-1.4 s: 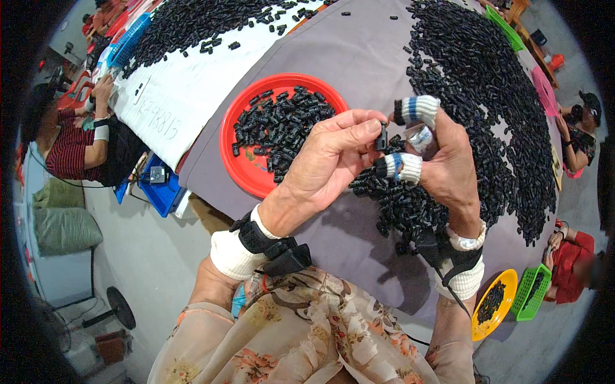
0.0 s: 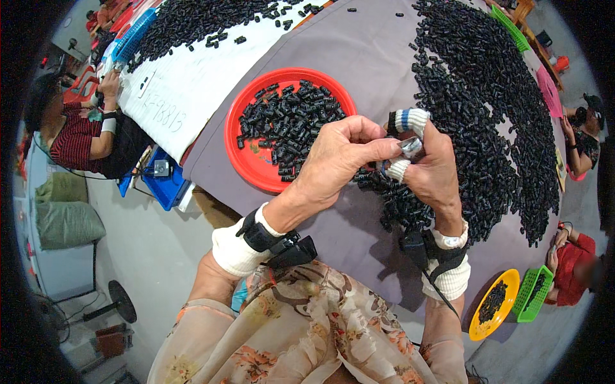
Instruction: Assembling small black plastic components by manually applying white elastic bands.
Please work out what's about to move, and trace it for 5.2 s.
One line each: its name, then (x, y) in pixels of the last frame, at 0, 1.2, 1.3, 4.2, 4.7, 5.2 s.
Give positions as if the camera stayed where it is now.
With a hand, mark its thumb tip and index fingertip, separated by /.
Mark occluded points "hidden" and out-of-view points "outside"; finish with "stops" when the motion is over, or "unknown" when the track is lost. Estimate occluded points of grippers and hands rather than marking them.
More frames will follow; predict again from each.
small tape-wrapped trimming blade: (410, 148) (449, 151) (449, 152) (423, 190) (428, 189) (457, 194)
left hand: (392, 145)/(389, 143) (319, 135)/(327, 148) (336, 147)/(341, 156) outside/(488, 379) outside (384, 227)/(386, 222)
right hand: (381, 158)/(391, 125) (425, 160)/(429, 148) (426, 161)/(429, 150) (410, 202)/(416, 195) (411, 196)/(418, 192) (439, 201)/(443, 196)

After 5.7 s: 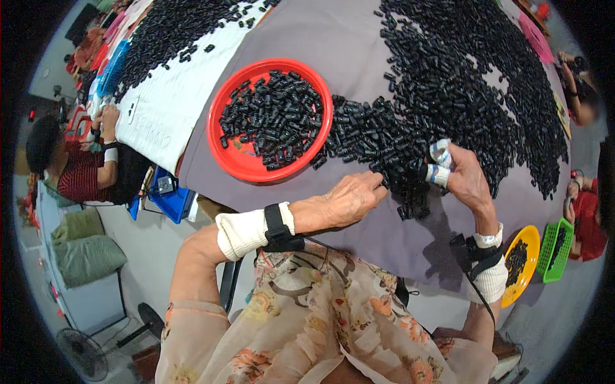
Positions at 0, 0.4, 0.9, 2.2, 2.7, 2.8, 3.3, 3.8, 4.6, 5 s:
small tape-wrapped trimming blade: (444, 156) (419, 145) (394, 94) (370, 96) (373, 103) (373, 104) (377, 105) (375, 108) (375, 111) (389, 108)
small black plastic component: hidden hidden (344, 99) (352, 99) (356, 106) (355, 107) (359, 109) (358, 111) (359, 111) (364, 111)
left hand: (372, 202)/(373, 197) (377, 184)/(377, 175) (325, 84)/(344, 81) (340, 86)/(357, 84) (343, 90)/(361, 88) (342, 93)/(360, 90) (345, 94)/(362, 92) (346, 96)/(362, 94) stops
right hand: (426, 170)/(433, 166) (402, 161)/(408, 149) (363, 125)/(380, 105) (352, 121)/(368, 107) (361, 125)/(371, 113) (360, 125)/(371, 115) (357, 133)/(370, 119) (357, 133)/(370, 119) (359, 133)/(372, 120) (364, 126)/(370, 89)

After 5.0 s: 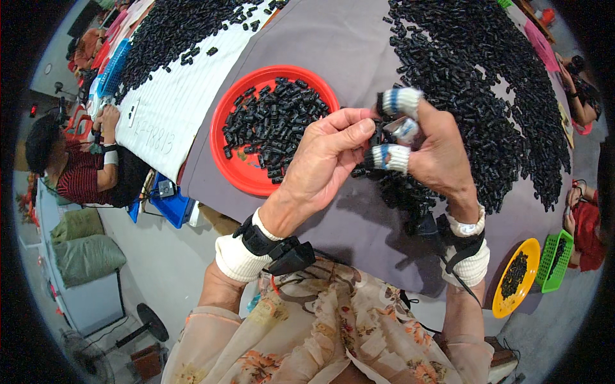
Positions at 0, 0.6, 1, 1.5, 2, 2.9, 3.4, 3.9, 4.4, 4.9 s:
small tape-wrapped trimming blade: (404, 131) (416, 131) (417, 128) (417, 129) (400, 126) (382, 126) (380, 128) (379, 133) (383, 131) (397, 130)
small black plastic component: (377, 132) (383, 132) (382, 129) (386, 127) (375, 126) (358, 130) (363, 136) (363, 140) (366, 141) (330, 125)
left hand: (362, 120)/(373, 114) (363, 119)/(382, 115) (363, 124)/(383, 130) (368, 130)/(380, 129) (358, 129)/(366, 122) (346, 117)/(364, 109) (350, 121)/(366, 110) (351, 124)/(368, 116) (354, 127)/(370, 116) (320, 118)/(329, 108)
right hand: (377, 149)/(385, 110) (378, 150)/(384, 108) (377, 150)/(381, 107) (378, 150)/(384, 108) (367, 150)/(375, 110) (356, 155)/(380, 130) (360, 157)/(379, 134) (361, 156)/(378, 138) (359, 160)/(380, 139) (374, 151)/(385, 141)

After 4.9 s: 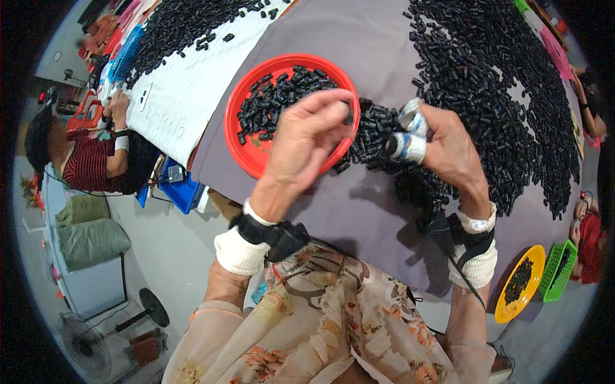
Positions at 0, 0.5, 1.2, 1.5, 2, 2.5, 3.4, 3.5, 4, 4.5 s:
small tape-wrapped trimming blade: (415, 123) (474, 148) (461, 150) (450, 138) (441, 128) (445, 123) (417, 129) (417, 128) (410, 126) (408, 132)
small black plastic component: hidden hidden hidden (398, 141) (397, 130) (403, 129) (392, 132) stops
left hand: (338, 107)/(347, 97) (349, 142)/(349, 132) (391, 161)/(388, 152) (392, 150)/(390, 135) (394, 138)/(392, 121) (394, 137)/(393, 123) (380, 124)/(391, 113) (381, 124)/(391, 113) (381, 127)/(395, 107) (382, 129)/(396, 113)
right hand: (391, 143)/(402, 134) (460, 143)/(462, 144) (448, 163)/(453, 160) (428, 149)/(430, 137) (409, 142)/(412, 125) (412, 138)/(412, 116) (388, 162)/(409, 141) (387, 161)/(408, 141) (388, 156)/(403, 136) (388, 152)/(401, 139)

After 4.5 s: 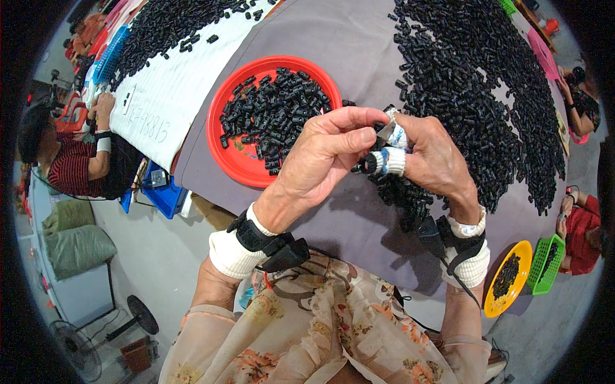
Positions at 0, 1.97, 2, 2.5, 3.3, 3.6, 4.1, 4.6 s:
right hand: (374, 155)/(387, 142) (369, 166)/(389, 148) (369, 166)/(389, 148) (367, 163)/(385, 147) (368, 165)/(387, 146) (370, 166)/(390, 148) (375, 158)/(383, 123) (373, 159)/(382, 122)

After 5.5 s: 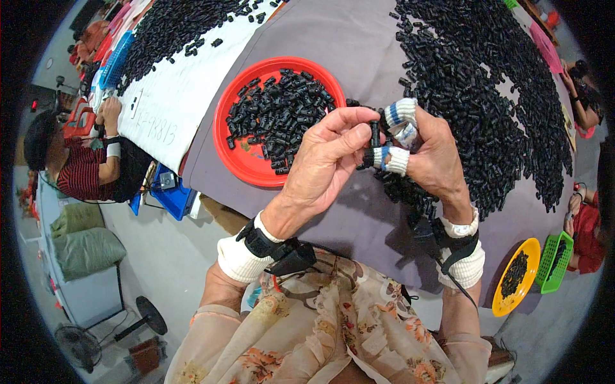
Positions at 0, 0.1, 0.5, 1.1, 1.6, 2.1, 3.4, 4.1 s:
small tape-wrapped trimming blade: (405, 133) (403, 134) (394, 133) stops
right hand: (373, 154)/(385, 125) (373, 156)/(385, 131) (369, 160)/(389, 133) (367, 161)/(385, 140) stops

